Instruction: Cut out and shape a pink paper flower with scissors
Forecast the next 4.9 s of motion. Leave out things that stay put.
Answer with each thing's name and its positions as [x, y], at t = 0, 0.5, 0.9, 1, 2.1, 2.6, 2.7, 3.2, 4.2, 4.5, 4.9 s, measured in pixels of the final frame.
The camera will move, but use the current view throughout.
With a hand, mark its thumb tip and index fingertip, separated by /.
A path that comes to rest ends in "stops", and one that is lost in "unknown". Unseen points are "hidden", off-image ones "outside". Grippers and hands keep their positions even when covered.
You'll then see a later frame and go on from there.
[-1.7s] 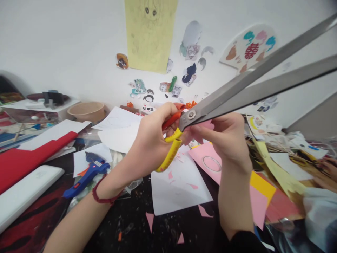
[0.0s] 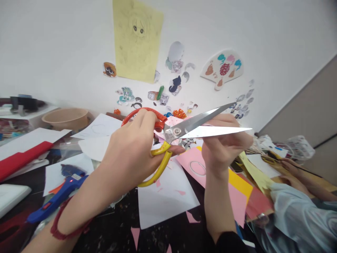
scissors with red and yellow handles: [176, 132] [175, 133] [173, 133] [173, 131] [160, 120] [135, 102] [134, 101] [146, 103] [155, 111] [164, 125] [167, 128]
plain pink paper flower: [216, 125] [216, 126] [216, 126] [214, 126] [177, 135] hidden hidden hidden [193, 121] [210, 121] [206, 124]
pale pink patterned flower cutout: hidden hidden hidden hidden hidden [171, 131] [170, 132] [165, 131] [190, 125] [210, 124] [206, 126]
left hand: [182, 143]/[159, 129] [181, 145]/[160, 135] [181, 146]/[159, 135] [179, 141]/[157, 133] [174, 133]/[156, 133] [162, 117]/[148, 130] [160, 122]/[144, 128] [157, 126]/[143, 123] [159, 127]/[147, 116] [164, 137]/[151, 122] [173, 142]/[153, 125]
right hand: [202, 127]/[208, 126] [198, 128]/[205, 128] [201, 128]/[206, 129] [199, 129]/[203, 132] [177, 134]/[177, 136] [178, 142]/[167, 148] [174, 142]/[164, 152] [175, 152]/[175, 99] [180, 125]/[187, 137] [194, 127]/[198, 136] [190, 129]/[196, 139]

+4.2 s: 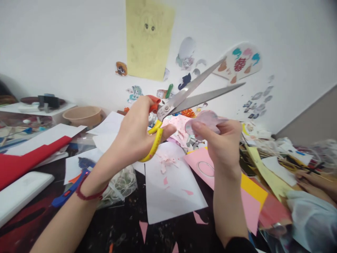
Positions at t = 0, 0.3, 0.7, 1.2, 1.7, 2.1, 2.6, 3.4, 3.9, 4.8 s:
scissors with red and yellow handles: [166, 109] [176, 123] [179, 126] [179, 127] [180, 127] [180, 128] [180, 127] stops
plain pink paper flower: [206, 119] [226, 120] [221, 123] stops
pale pink patterned flower cutout: [203, 124] [226, 124] [221, 126] stops
left hand: [170, 125]/[158, 114] [174, 136]/[162, 120] [184, 140]/[164, 123] [183, 142]/[166, 123] [182, 141]/[167, 123] [180, 141]/[166, 126] [177, 141]/[165, 126] stops
right hand: [192, 124]/[199, 136] [207, 126]/[212, 136] [203, 128]/[209, 139] [200, 130]/[204, 136] [202, 130]/[208, 134] [200, 130]/[205, 132] [200, 130]/[206, 133] [201, 130]/[207, 135] [200, 130]/[206, 136] [201, 130]/[205, 135]

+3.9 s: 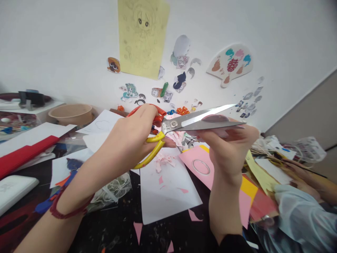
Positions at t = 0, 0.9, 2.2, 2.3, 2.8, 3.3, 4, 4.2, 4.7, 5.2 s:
scissors with red and yellow handles: [173, 124] [172, 123] [160, 100] [151, 100] [155, 104] [150, 105] [168, 183] [166, 190] [158, 194] [158, 194]
plain pink paper flower: [215, 121] [214, 120] [209, 120] [204, 121] hidden hidden hidden hidden hidden hidden
pale pink patterned flower cutout: [214, 124] [214, 124] [204, 127] [199, 128] [185, 124] [176, 129] [180, 140] [171, 154] [160, 163] [158, 164]
left hand: [171, 139]/[160, 121] [170, 138]/[160, 121] [168, 120]/[157, 120] [171, 118]/[158, 123] [177, 134]/[160, 125] [161, 121]/[153, 123] [169, 187]/[167, 176] [161, 179]/[159, 168] [154, 168]/[158, 151] [152, 170]/[158, 155]
right hand: [195, 127]/[201, 133] [195, 128]/[199, 132] [192, 126]/[204, 144] [187, 128]/[199, 145] [175, 126]/[178, 132] [181, 126]/[187, 138] [185, 142]/[185, 153] [173, 151]/[173, 160] [157, 166]/[160, 174] [155, 170]/[157, 174]

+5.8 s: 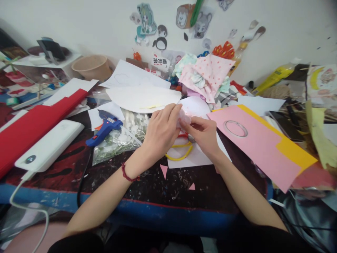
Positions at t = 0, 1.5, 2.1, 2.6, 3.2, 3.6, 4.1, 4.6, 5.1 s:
plain pink paper flower: hidden [179, 113] [186, 132] [183, 125] [181, 116] [180, 116] [186, 122] [187, 120] [188, 120]
left hand: [177, 125]/[182, 107] [184, 128]/[186, 128] [184, 124]/[184, 125] [179, 121]/[179, 122] [175, 116]/[174, 117] [176, 115]/[174, 115] [180, 118]/[181, 123] [180, 126]/[184, 113] [182, 125]/[184, 116]
right hand: [182, 123]/[184, 130] [188, 123]/[183, 126] [189, 126]/[191, 134] [187, 126]/[187, 131] [183, 130]/[185, 129] [184, 131]/[185, 129] [192, 121]/[191, 126] [194, 120]/[194, 124] [196, 119]/[195, 124]

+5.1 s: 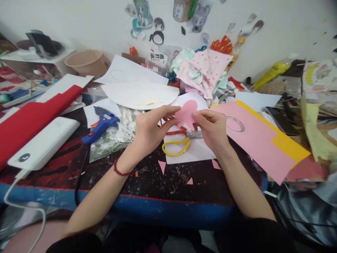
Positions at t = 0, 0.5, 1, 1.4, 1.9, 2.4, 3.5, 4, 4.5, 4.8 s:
plain pink paper flower: [186, 115] [186, 116] [180, 123] [177, 120] [177, 120] [176, 120] [183, 120] [179, 116] [184, 120] [185, 119]
left hand: [179, 119]/[182, 110] [182, 118]/[179, 107] [182, 115]/[181, 118] [177, 111]/[173, 114] [177, 111]/[174, 114] [177, 111]/[175, 114] [184, 124]/[179, 128] [180, 120]/[174, 126] [184, 126]/[179, 129] [185, 128]/[182, 128]
right hand: [193, 113]/[192, 119] [192, 115]/[191, 119] [186, 124]/[186, 127] [185, 126]/[186, 114] [184, 126]/[186, 114] [184, 127]/[186, 113] [185, 122]/[187, 130] [184, 129]/[182, 129] [186, 123]/[187, 129] [187, 122]/[189, 128]

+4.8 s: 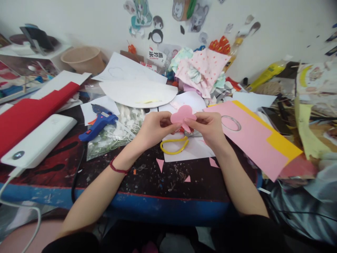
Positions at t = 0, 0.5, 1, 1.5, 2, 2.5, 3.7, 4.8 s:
scissors with red and yellow handles: [182, 138] [182, 138] [182, 138] [182, 138] [182, 138] [182, 138] [183, 119] [183, 121]
plain pink paper flower: [183, 117] [182, 119] [181, 122] [177, 118] [174, 115] [191, 109] [217, 97] [217, 95]
pale pink patterned flower cutout: hidden hidden hidden [182, 128] [195, 115] hidden hidden hidden
left hand: [183, 126]/[180, 126] [180, 120]/[178, 113] [176, 117]/[181, 112] [171, 109]/[167, 109] [169, 108]/[164, 108] [178, 121]/[176, 121] [166, 133]/[166, 119] [164, 133]/[167, 124]
right hand: [185, 120]/[187, 126] [184, 122]/[185, 127] [183, 124]/[185, 129] [181, 125]/[184, 131] [201, 109]/[203, 111] [194, 110]/[192, 117] [218, 101]/[212, 107] [221, 101]/[212, 108]

